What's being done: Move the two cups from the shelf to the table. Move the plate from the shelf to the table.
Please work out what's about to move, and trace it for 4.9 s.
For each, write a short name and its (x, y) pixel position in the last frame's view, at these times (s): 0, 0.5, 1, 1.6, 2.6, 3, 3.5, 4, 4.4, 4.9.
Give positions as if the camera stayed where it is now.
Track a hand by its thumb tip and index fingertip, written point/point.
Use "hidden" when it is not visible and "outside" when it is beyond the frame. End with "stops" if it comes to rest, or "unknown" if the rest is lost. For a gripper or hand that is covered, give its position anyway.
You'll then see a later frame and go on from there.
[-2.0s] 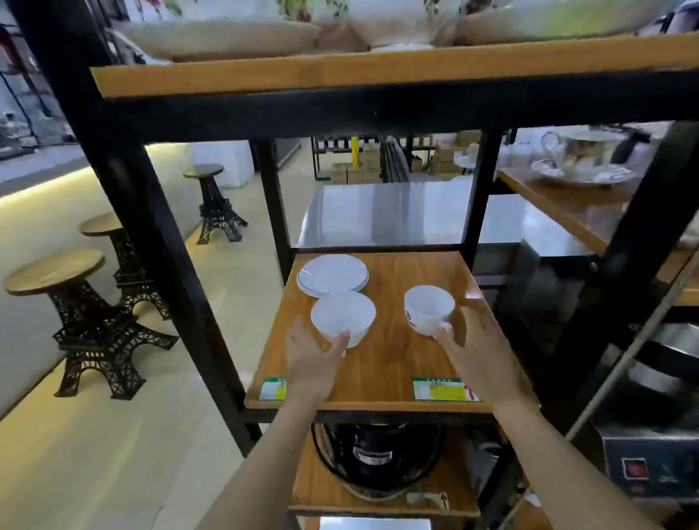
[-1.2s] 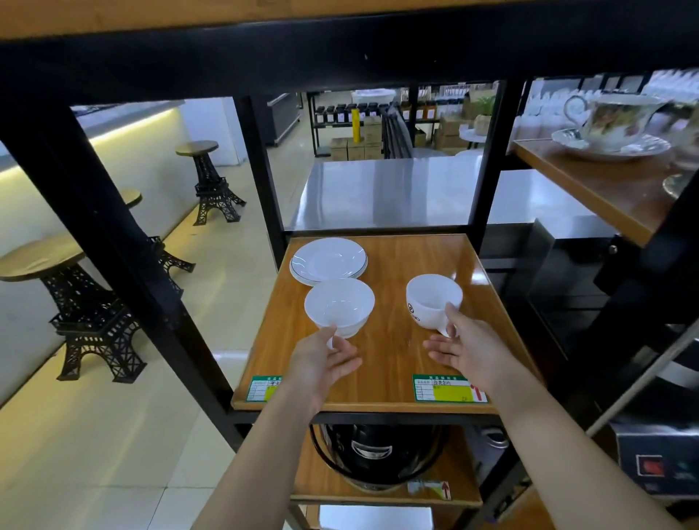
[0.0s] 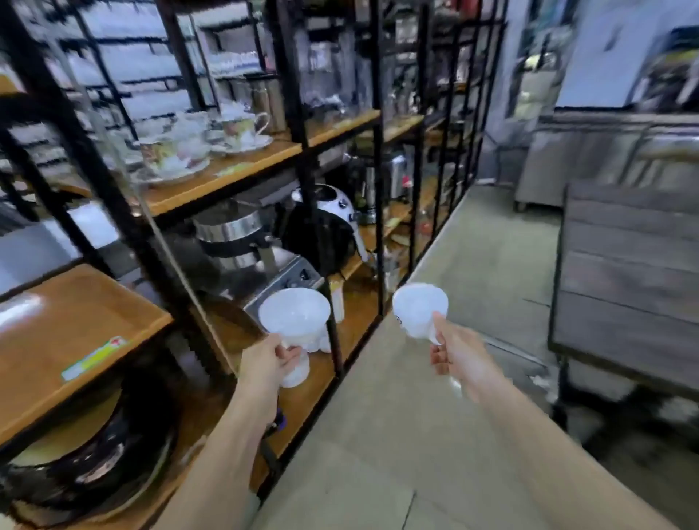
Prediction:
wide white cup: (295, 316) (559, 259) (654, 272) (674, 275) (667, 279) stops
small white cup with dark logo: (419, 309) outside outside outside outside stops
left hand: (281, 334)/(291, 340) (548, 278)/(550, 280) (645, 281)/(656, 287) (666, 290)/(680, 295) (611, 265)/(589, 270) (420, 285)/(399, 284) (48, 420)/(13, 421) outside outside outside
right hand: (430, 312)/(435, 338) outside/(694, 299) outside outside outside (482, 276)/(493, 259) (141, 374)/(159, 320) outside outside outside

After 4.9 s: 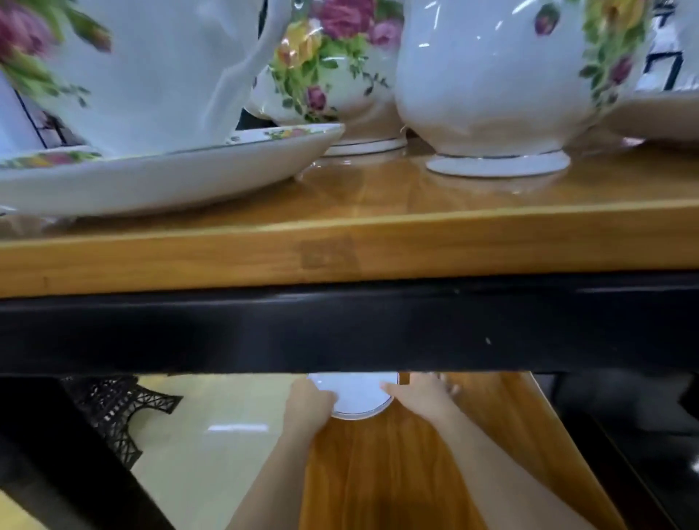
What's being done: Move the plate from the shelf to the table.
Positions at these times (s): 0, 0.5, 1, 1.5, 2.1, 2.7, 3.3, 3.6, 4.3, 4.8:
white saucer with dark rim line: (354, 388) (360, 401) (399, 455) outside hidden hidden hidden hidden hidden hidden
plain white saucer: (354, 394) (360, 408) (399, 465) outside hidden hidden hidden hidden hidden hidden
left hand: (331, 397)/(322, 387) (340, 395)/(331, 385) (372, 435)/(347, 416) outside unknown
right hand: (382, 378)/(411, 368) (383, 400)/(399, 378) (414, 440)/(442, 420) outside unknown

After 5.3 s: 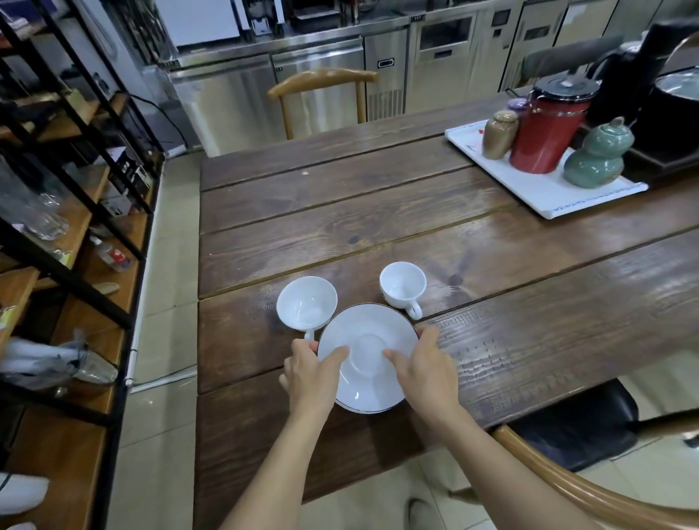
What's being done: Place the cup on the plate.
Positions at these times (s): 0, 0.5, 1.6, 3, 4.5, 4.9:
small white cup with dark logo: (403, 285) (403, 285) (403, 285) (490, 285) (489, 299) (489, 299)
white saucer with dark rim line: (368, 357) (497, 311) (483, 313) stops
left hand: (341, 343)/(320, 348) (463, 303)/(467, 301) (400, 280)/(389, 256) (494, 305)/(476, 269) (301, 342)/(266, 290) (313, 314)/(292, 277)
right hand: (390, 343)/(415, 332) (508, 306)/(531, 288) (472, 280)/(476, 271) (488, 313)/(500, 271) (322, 335)/(311, 279) (308, 321)/(298, 264)

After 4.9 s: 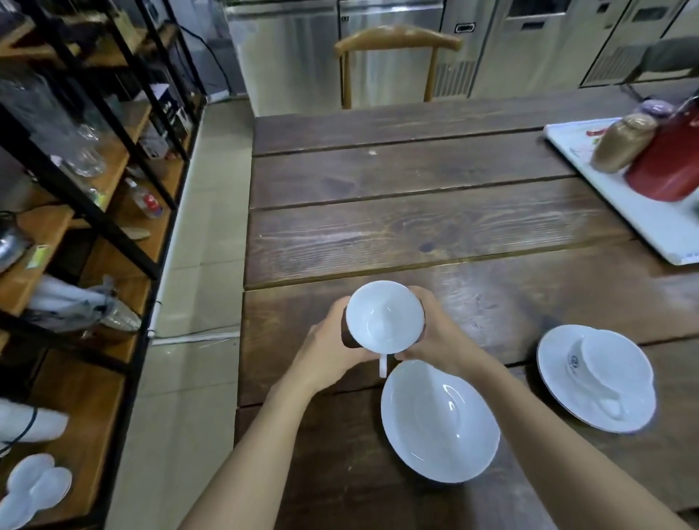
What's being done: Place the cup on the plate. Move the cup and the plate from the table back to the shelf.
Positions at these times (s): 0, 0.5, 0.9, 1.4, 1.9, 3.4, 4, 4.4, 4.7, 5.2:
wide white cup: (384, 318) (439, 390) (441, 415) (438, 409) (418, 394) hidden hidden hidden hidden hidden
plain white saucer: (440, 421) (440, 421) (440, 421) (440, 421) (414, 400) hidden hidden hidden hidden hidden
left hand: (390, 348)/(365, 294) (446, 434)/(408, 362) (439, 460)/(408, 383) (405, 383)/(368, 374) (386, 390)/(370, 380) unknown
right hand: (384, 356)/(386, 288) (442, 434)/(454, 359) (451, 463)/(461, 389) (465, 396)/(471, 400) (441, 399)/(462, 377) unknown

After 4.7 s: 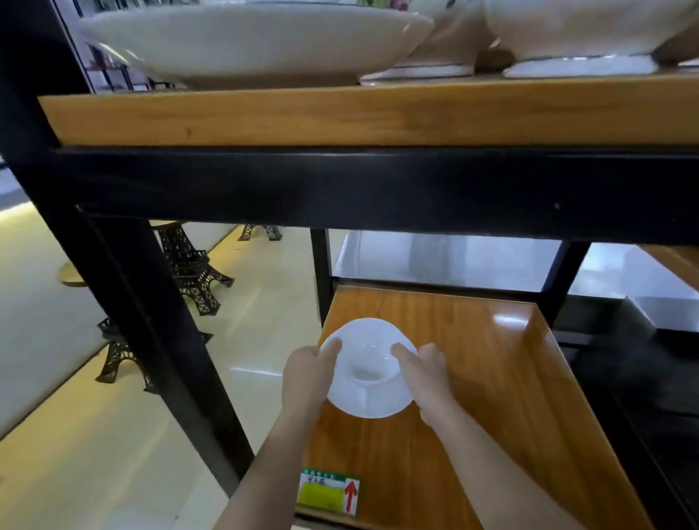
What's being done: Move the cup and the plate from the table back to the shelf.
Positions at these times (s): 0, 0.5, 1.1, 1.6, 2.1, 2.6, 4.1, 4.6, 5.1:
left hand: (337, 338)/(319, 368) (334, 337)/(321, 366) (356, 338)/(329, 324) outside/(544, 499) unknown
right hand: (393, 347)/(403, 359) (387, 343)/(400, 354) (411, 358)/(454, 331) outside unknown

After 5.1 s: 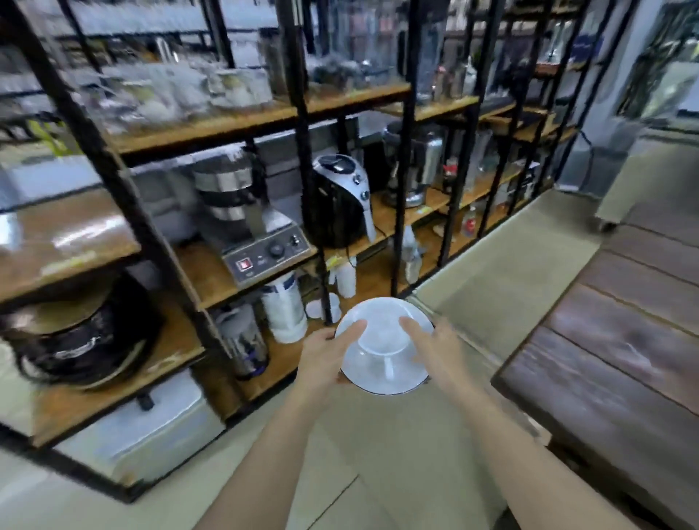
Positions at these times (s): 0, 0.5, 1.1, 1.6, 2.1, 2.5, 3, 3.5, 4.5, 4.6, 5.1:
small white cup with dark logo: (384, 331) (130, 298) (32, 233) (36, 210) (57, 205) stops
white saucer with dark rim line: (386, 346) (138, 311) (39, 243) (42, 220) (63, 215) stops
left hand: (366, 322)/(364, 333) (106, 296)/(110, 308) outside (14, 205)/(23, 220) (36, 199)/(41, 219) (39, 202)/(42, 221) (45, 218)/(33, 204) outside outside outside outside
right hand: (400, 317)/(414, 328) (156, 279)/(188, 276) (52, 220)/(85, 227) (53, 199)/(80, 209) (67, 195)/(90, 205) (69, 195)/(91, 210) (92, 211)/(82, 196) (72, 188)/(70, 174) outside outside outside/(11, 231)

